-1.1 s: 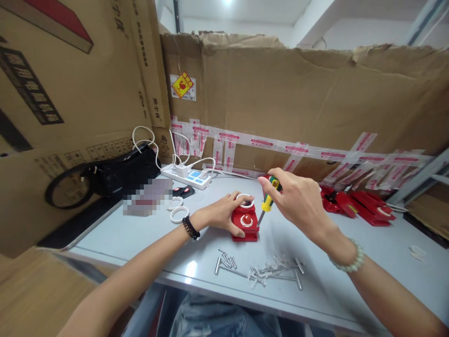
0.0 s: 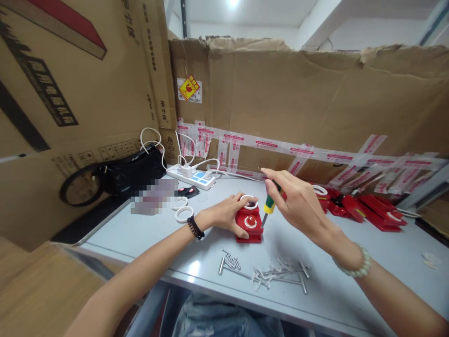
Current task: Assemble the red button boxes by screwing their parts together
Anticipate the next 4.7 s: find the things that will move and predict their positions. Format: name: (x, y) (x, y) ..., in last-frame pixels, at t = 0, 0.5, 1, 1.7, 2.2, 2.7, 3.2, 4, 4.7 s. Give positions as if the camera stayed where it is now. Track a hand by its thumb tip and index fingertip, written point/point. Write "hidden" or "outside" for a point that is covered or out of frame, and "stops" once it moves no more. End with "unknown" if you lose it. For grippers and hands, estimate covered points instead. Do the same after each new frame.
right hand: (268, 182)/(263, 177) (272, 186)/(281, 192) (265, 185)/(276, 190) (272, 198)/(261, 183) (268, 186)/(272, 187) (269, 190)/(271, 190) (277, 204)/(262, 195) (275, 201)/(272, 199) (276, 179)/(284, 191)

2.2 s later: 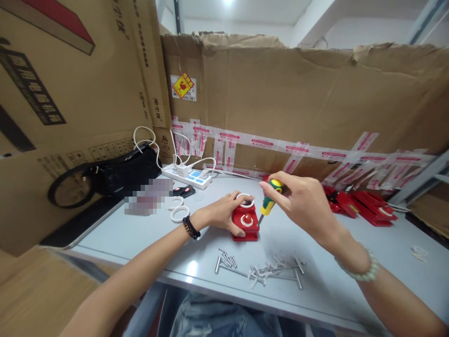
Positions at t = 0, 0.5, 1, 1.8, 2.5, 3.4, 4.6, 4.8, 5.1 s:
green and yellow screwdriver: (268, 202) (269, 203) (267, 204) (269, 203) (269, 201) (280, 191) (286, 208) (288, 204) (281, 206)
left hand: (243, 237)/(254, 201) (243, 237)/(254, 201) (243, 237)/(254, 200) (243, 237)/(254, 200) (246, 238)/(252, 199) (243, 235)/(243, 205) (246, 236)/(252, 207) stops
right hand: (263, 184)/(267, 185) (264, 188)/(266, 188) (270, 202)/(256, 193) (269, 199)/(267, 196) (271, 177)/(279, 188) (285, 167)/(291, 179) (295, 185)/(296, 196) (297, 180)/(298, 194) (288, 183)/(292, 195)

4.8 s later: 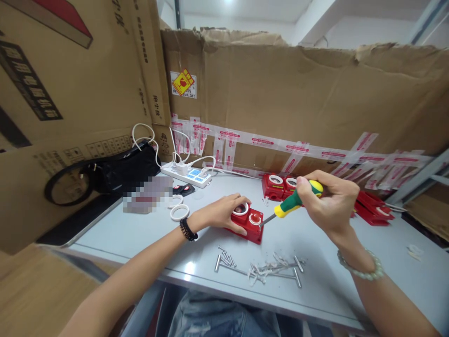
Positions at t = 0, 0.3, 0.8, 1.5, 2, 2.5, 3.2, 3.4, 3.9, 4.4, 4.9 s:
green and yellow screwdriver: (290, 203) (283, 205) (281, 207) (268, 204) (268, 205) (267, 206) (268, 203) (271, 204) (270, 207) (269, 200) (270, 199)
left hand: (247, 235)/(252, 207) (248, 235)/(251, 208) (247, 236)/(251, 208) (247, 236)/(251, 208) (247, 235)/(250, 208) (247, 237)/(250, 208) (246, 237)/(250, 209) (247, 236)/(251, 208) (256, 235)/(259, 199) (273, 206)/(273, 198) (273, 207)/(277, 196)
right hand: (299, 179)/(300, 194) (290, 182)/(293, 194) (284, 185)/(290, 195) (265, 184)/(265, 181) (272, 197)/(259, 183) (269, 188)/(262, 185) (273, 189)/(262, 175) (265, 186)/(276, 189) (262, 191)/(273, 196) (277, 195)/(266, 177) (277, 195)/(269, 183)

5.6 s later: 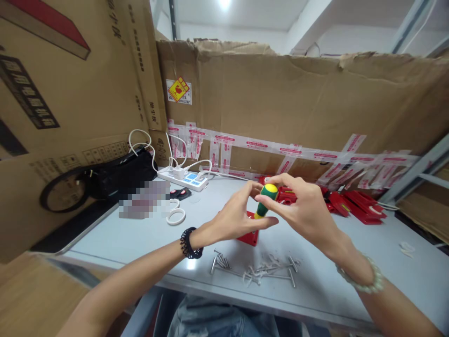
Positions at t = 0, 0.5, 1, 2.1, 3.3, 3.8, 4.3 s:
green and yellow screwdriver: (262, 206) (264, 202) (263, 203) (260, 207) (262, 203) (262, 191) (293, 205)
red button box with white ring: (243, 227) (243, 227) (243, 227) (245, 224) (241, 219) (240, 214) (228, 207)
left hand: (273, 215)/(267, 196) (267, 211)/(262, 188) (266, 216)/(262, 191) (247, 240)/(258, 211) (244, 233)/(245, 204) (246, 225)/(240, 201) (238, 214)/(234, 190)
right hand: (261, 196)/(267, 190) (264, 195)/(262, 185) (268, 200)/(256, 185) (270, 205)/(254, 187) (262, 185)/(271, 193) (258, 172)/(266, 178) (298, 177)/(304, 187)

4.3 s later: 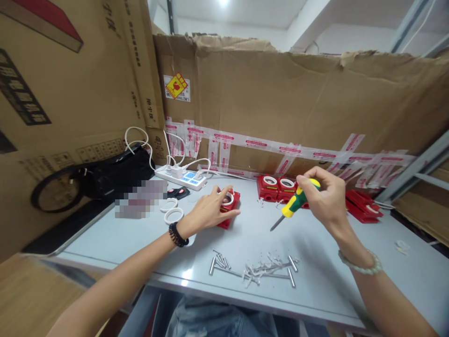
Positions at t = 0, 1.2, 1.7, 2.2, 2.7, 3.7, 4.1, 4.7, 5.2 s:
green and yellow screwdriver: (293, 204) (308, 216) (316, 222) (330, 218) (349, 224) (337, 219) (347, 217) (346, 213) (331, 216)
red button box with white ring: (227, 206) (248, 215) stops
metal T-handle wrench: (283, 266) (283, 266) (291, 266) (295, 248) (302, 203) (290, 229) stops
left hand: (238, 213)/(234, 189) (247, 270)/(246, 270) (291, 264)/(293, 257) (303, 251)/(301, 245) (303, 190)/(303, 188) (294, 262)/(292, 257) (299, 265)/(296, 262) (288, 226)/(286, 221) (287, 217)/(282, 212)
right hand: (299, 176)/(305, 186) (306, 186)/(310, 200) (305, 195)/(309, 204) (328, 185)/(333, 197) (324, 186)/(339, 201) (331, 180)/(343, 201) (349, 179)/(362, 199) (389, 185)/(389, 204) (371, 184)/(368, 206)

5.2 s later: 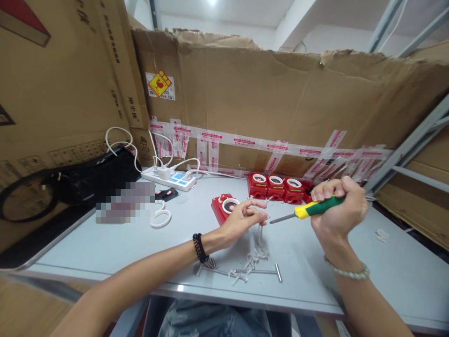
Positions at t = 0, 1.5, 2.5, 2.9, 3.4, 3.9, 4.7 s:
green and yellow screwdriver: (311, 210) (304, 192) (292, 192) (286, 194) (281, 195) (277, 206) (266, 205)
red button box with white ring: (227, 210) (227, 210) (226, 212) (222, 195) (221, 195) (218, 195) (212, 193)
screw with white string: (262, 229) (264, 221) (250, 219) (241, 210) (239, 211) (233, 215) (230, 213)
left hand: (271, 213)/(268, 209) (267, 214)/(267, 211) (227, 232)/(235, 204) (229, 212)/(225, 185) (230, 213)/(223, 187) (229, 212)/(223, 186) (223, 209)/(221, 186)
right hand: (346, 178)/(343, 199) (306, 187)/(321, 174) (294, 187)/(305, 179) (290, 189)/(304, 184) (284, 191)/(298, 185) (272, 199)/(286, 202) (274, 206)/(273, 199)

